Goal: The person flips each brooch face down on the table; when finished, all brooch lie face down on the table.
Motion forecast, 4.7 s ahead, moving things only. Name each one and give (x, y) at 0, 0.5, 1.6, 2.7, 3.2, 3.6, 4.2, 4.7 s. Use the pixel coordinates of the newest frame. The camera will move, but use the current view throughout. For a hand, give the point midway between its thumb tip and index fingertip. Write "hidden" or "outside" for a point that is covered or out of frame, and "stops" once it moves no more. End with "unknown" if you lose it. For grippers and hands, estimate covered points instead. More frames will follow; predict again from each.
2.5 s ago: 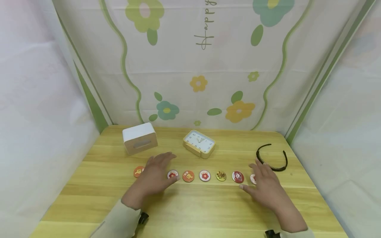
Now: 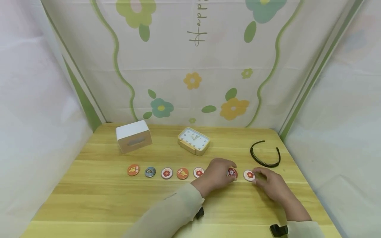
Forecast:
left hand: (238, 174) (242, 174) (246, 178) (249, 180) (250, 179) (251, 178) (249, 175) (249, 174)

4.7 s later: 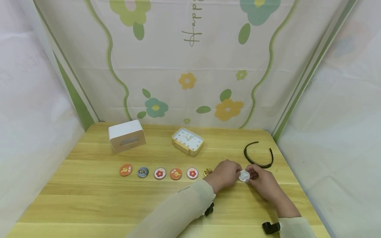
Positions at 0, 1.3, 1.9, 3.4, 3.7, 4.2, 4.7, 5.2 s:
left hand: (242, 175) (242, 181) (234, 172) (225, 176) (227, 177) (226, 174) stops
right hand: (248, 177) (247, 180) (248, 180) (229, 177) (230, 177) (233, 173) stops

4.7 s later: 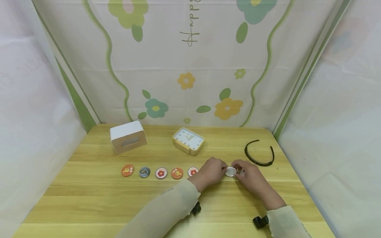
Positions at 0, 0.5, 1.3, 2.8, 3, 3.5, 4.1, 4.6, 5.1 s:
left hand: (228, 172) (227, 170) (228, 174) (210, 176) stops
right hand: (233, 172) (234, 173) (232, 173) (232, 173) (231, 173) (218, 176) (215, 177) (215, 177) (217, 174)

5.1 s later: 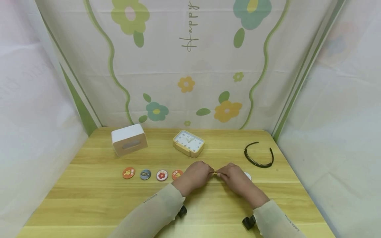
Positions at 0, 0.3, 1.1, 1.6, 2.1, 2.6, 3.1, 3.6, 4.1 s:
left hand: (212, 178) (213, 175) (212, 171) (213, 174) (212, 177) (212, 178) (202, 173) (192, 178) (199, 179)

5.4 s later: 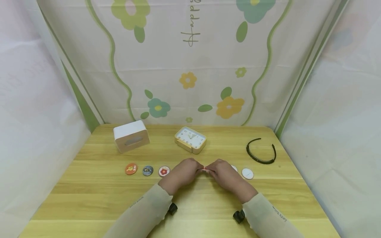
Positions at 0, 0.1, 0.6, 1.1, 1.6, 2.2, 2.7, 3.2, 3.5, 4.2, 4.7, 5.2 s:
orange cartoon brooch: (180, 171) (180, 171) (180, 171) (180, 171) (180, 171) (180, 171) (180, 171) (180, 171) (180, 171) (189, 171) stops
left hand: (204, 173) (204, 172) (202, 170) (202, 168) (201, 172) (201, 172) (201, 171) (184, 170) (177, 175) (186, 173) stops
right hand: (205, 172) (206, 171) (206, 168) (207, 171) (206, 172) (205, 172) (205, 173) (206, 172) (206, 172) (205, 171) (192, 175) (190, 175)

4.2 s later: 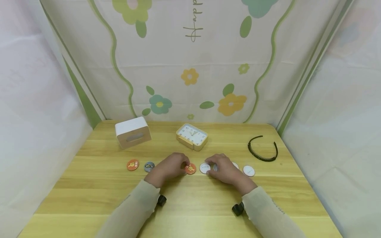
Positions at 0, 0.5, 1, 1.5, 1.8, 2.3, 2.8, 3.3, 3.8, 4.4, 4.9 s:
left hand: (187, 170) (187, 170) (187, 170) (189, 167) (188, 166) (188, 165) (189, 169) (190, 170) (189, 170) (178, 165) (161, 171)
right hand: (206, 168) (193, 172) (192, 172) (193, 168) (193, 165) (192, 168) stops

